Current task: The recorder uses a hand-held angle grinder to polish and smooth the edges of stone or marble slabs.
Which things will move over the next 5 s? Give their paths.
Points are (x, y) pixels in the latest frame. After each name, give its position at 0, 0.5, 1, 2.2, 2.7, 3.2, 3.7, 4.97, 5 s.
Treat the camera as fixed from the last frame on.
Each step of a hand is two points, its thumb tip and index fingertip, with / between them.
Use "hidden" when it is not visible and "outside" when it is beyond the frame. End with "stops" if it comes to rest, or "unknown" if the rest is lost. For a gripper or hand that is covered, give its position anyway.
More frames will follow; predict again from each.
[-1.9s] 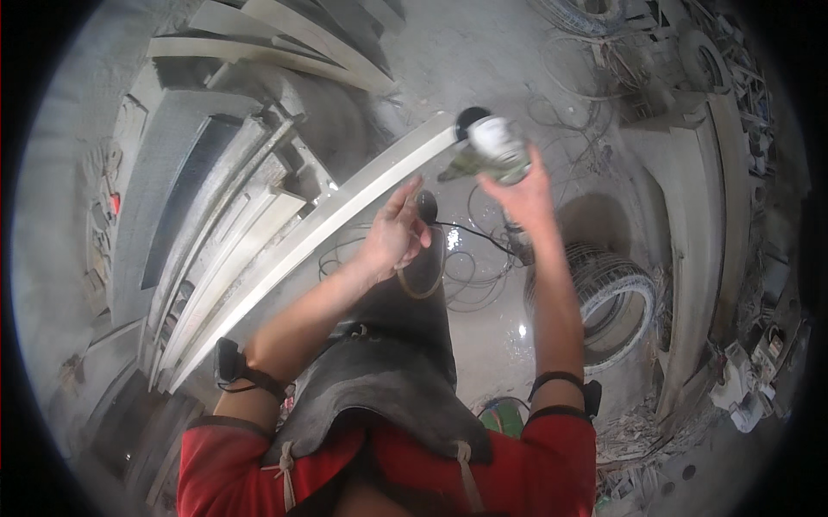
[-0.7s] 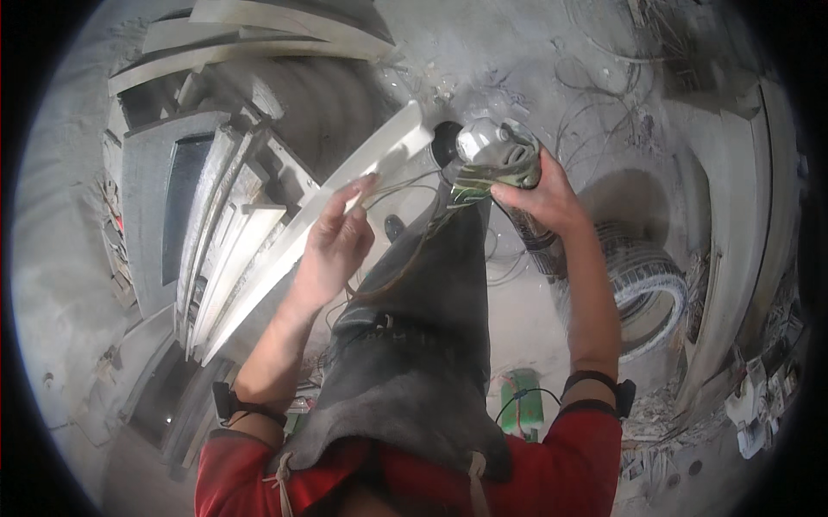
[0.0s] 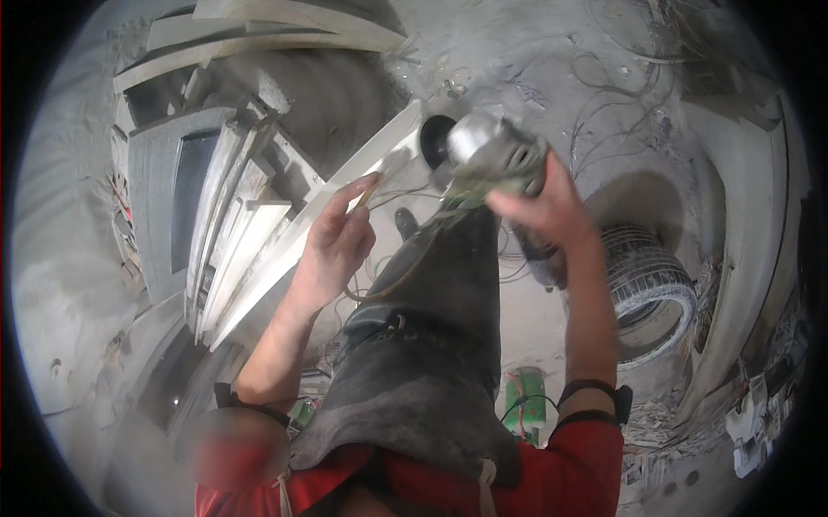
angle grinder with camouflage splash guard: (495, 162) (423, 214) (460, 184) (473, 177) (454, 189) (479, 196) (550, 183) (285, 274) (291, 270)
thin yellowish water hose: (365, 297) (355, 299) (353, 293) (354, 265) (347, 290) (379, 209) (343, 299) (307, 338) (311, 338)
left hand: (364, 210)/(373, 178) (355, 217)/(364, 186) (352, 215)/(363, 182) (334, 185)/(342, 154) (341, 219)/(350, 193) (364, 221)/(372, 193) (310, 283)/(311, 260) (280, 284)/(316, 260) (282, 286)/(319, 265)
right hand: (491, 195)/(503, 135) (434, 254)/(456, 184) (455, 226)/(483, 149) (484, 181)/(469, 157) (451, 235)/(482, 156) (473, 246)/(501, 166) (562, 162)/(550, 159) (303, 294)/(300, 236) (306, 295)/(304, 238)

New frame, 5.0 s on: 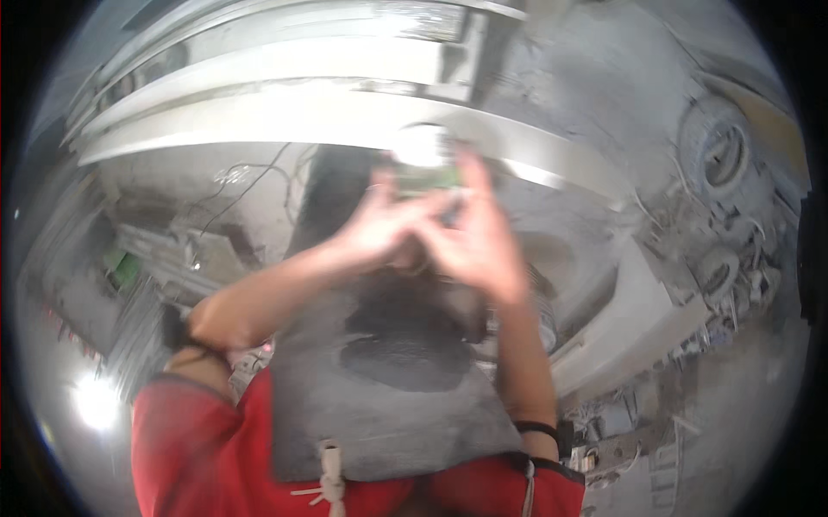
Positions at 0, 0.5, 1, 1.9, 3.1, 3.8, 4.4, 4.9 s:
angle grinder with camouflage splash guard: (423, 168) (313, 157) (281, 156) (209, 164) (450, 217) (368, 180) (201, 167) (370, 182)
thin yellowish water hose: (411, 271) (293, 252) hidden hidden (370, 240) (279, 235) (224, 233) (318, 234)
left hand: (455, 202)/(446, 182) (320, 185)/(329, 147) (273, 167)/(291, 127) (206, 179)/(233, 173) (428, 260)/(445, 158) (360, 226)/(369, 139) (217, 189)/(227, 171) (359, 231)/(364, 131)
right hand: (441, 218)/(479, 154) (289, 197)/(327, 127) (260, 188)/(302, 133) (214, 204)/(230, 141) (439, 216)/(466, 210) (351, 198)/(389, 171) (208, 199)/(212, 156) (350, 198)/(395, 177)

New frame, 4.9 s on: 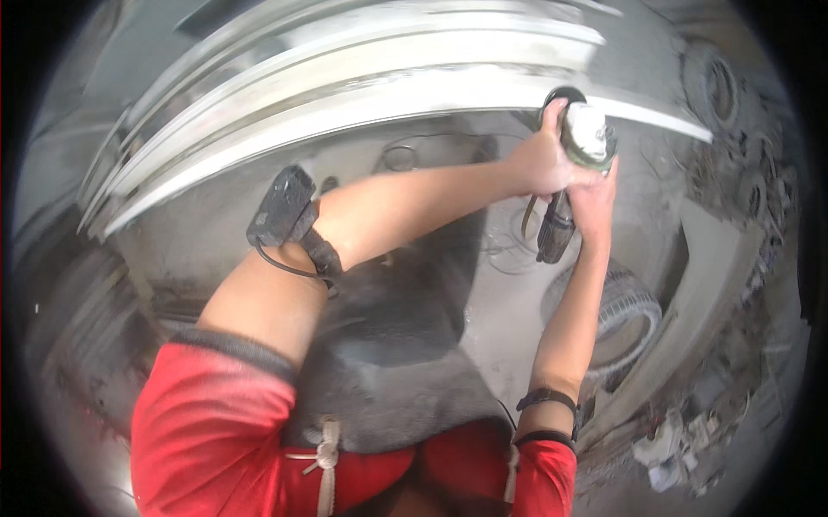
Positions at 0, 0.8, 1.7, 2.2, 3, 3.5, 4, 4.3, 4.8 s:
angle grinder with camouflage splash guard: (582, 145) (427, 150) (515, 146) (522, 84) (541, 91) (560, 80) outside outside outside
thin yellowish water hose: (527, 220) (313, 250) (314, 120) (327, 139) (312, 168) (201, 191) (256, 95) (285, 84) (297, 69)
long narrow white stone strip: (369, 106) (369, 106) (207, 160) (243, 137) (324, 124) (268, 115) (245, 28) (237, 39) (215, 53)
left hand: (601, 184)/(553, 106) (312, 150)/(330, 117) (253, 140)/(257, 142) (246, 133)/(246, 143) (227, 147)/(233, 148) (188, 144)/(194, 143) (168, 72)/(173, 72) (203, 58)/(207, 61) (217, 52)/(222, 53)
right hand: (561, 168)/(596, 141) (403, 163)/(442, 132) (529, 134)/(551, 127) (532, 66)/(554, 54) (564, 81)/(574, 80) (592, 75)/(590, 68) outside outside outside

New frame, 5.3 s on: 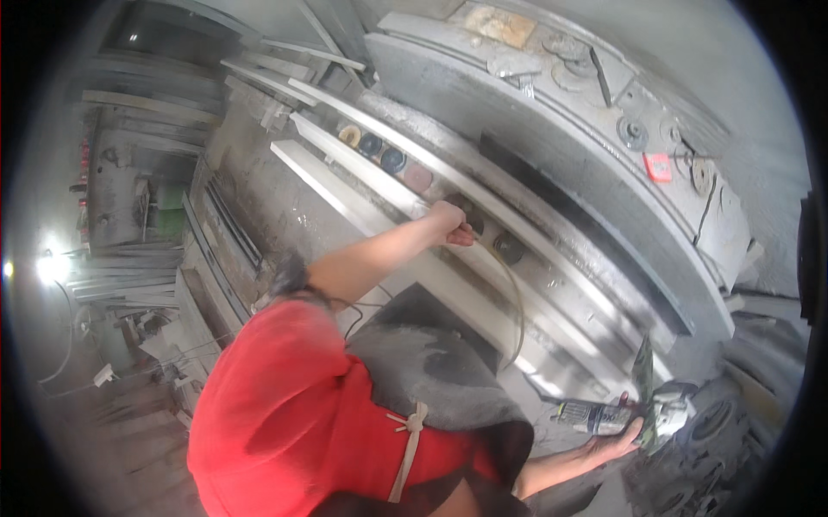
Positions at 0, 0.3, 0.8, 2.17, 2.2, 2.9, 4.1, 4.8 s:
angle grinder with camouflage splash guard: (627, 417) (590, 424) (440, 355) (517, 370) (534, 387) (600, 425) (529, 384) (405, 275)
thin yellowish water hose: (515, 291) (408, 307) (377, 347) (477, 417) (489, 427) (544, 445) hidden (375, 332)
left hand: (467, 215)/(466, 218) (396, 238)/(403, 229) (407, 305)/(430, 284) (519, 380)/(509, 360) (539, 398)/(525, 369) (602, 438)/(594, 407) (517, 405)/(518, 386) (399, 293)/(404, 288)
right hand: (639, 419)/(652, 407) (590, 418)/(608, 408) (418, 356)/(474, 353) (506, 386)/(539, 367) (526, 402)/(559, 384) (593, 435)/(606, 427) (508, 405)/(544, 390) (390, 301)/(423, 282)

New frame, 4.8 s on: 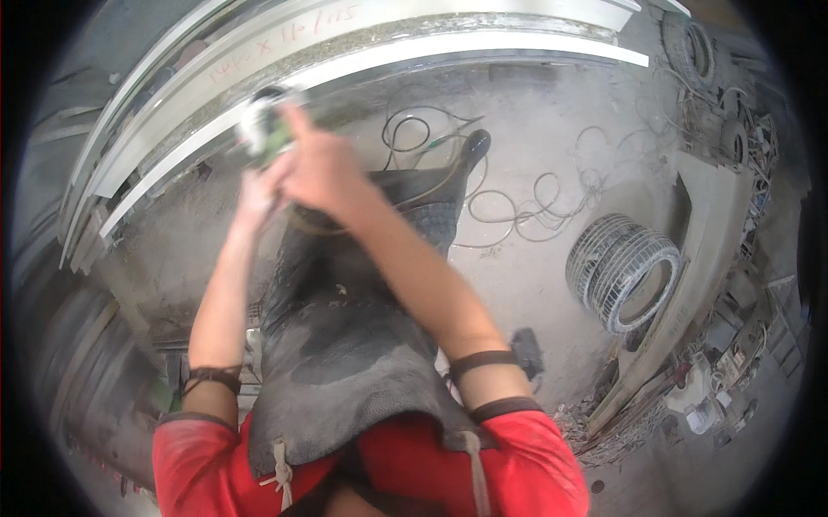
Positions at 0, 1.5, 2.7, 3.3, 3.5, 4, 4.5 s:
angle grinder with camouflage splash guard: (269, 129) (638, 101) (632, 94) (631, 96) (623, 96) (645, 106) (644, 101)
thin yellowish water hose: (323, 231) hidden (572, 151) (594, 148) (618, 131) (628, 117) (634, 107)
left hand: (287, 155)/(293, 150) (659, 127)/(624, 69) (646, 116)/(607, 58) (638, 117)/(602, 69) (617, 69)/(590, 59) (619, 63)/(602, 62) (625, 64)/(605, 59)
right hand: (287, 173)/(294, 109) (628, 117)/(635, 109) (621, 100)/(634, 86) (626, 106)/(651, 97) (619, 121)/(639, 93) (656, 106)/(637, 98) (658, 103)/(633, 97)

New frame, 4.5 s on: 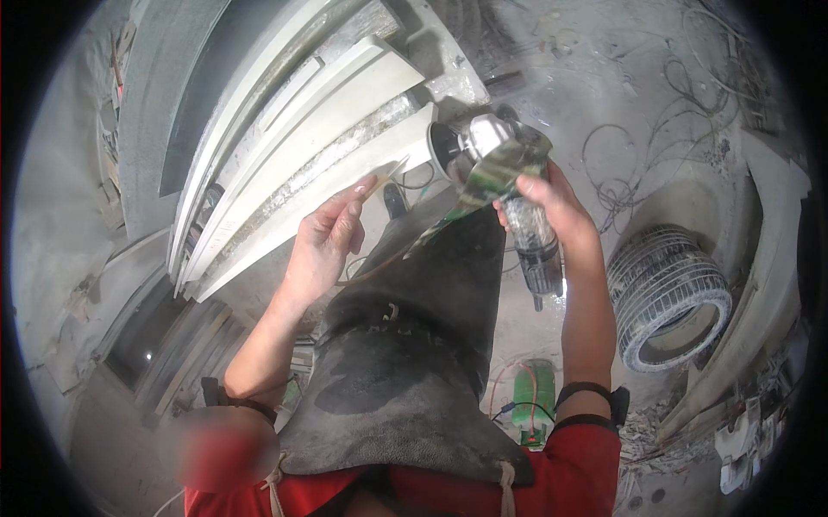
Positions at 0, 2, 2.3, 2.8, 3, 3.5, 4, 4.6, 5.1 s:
angle grinder with camouflage splash guard: (505, 171) (510, 183) (429, 213) (442, 215) (444, 216) (407, 210) (491, 187) (558, 235) (487, 200)
thin yellowish water hose: (362, 275) (349, 274) (338, 274) (330, 275) (331, 263) (324, 257) (333, 243) (390, 158) (374, 209)
left hand: (358, 202)/(369, 180) (361, 203)/(372, 184) (346, 200)/(356, 184) (336, 199)/(344, 178) (326, 191)/(331, 170) (310, 179)/(317, 158) (338, 194)/(329, 166) (374, 192)/(360, 173) (353, 240)/(354, 211)
right hand: (517, 175)/(505, 158) (516, 193)/(505, 168) (439, 263)/(469, 183) (439, 260)/(475, 191) (436, 258)/(477, 189) (406, 248)/(439, 192) (496, 204)/(495, 173) (530, 273)/(582, 223) (480, 242)/(515, 168)

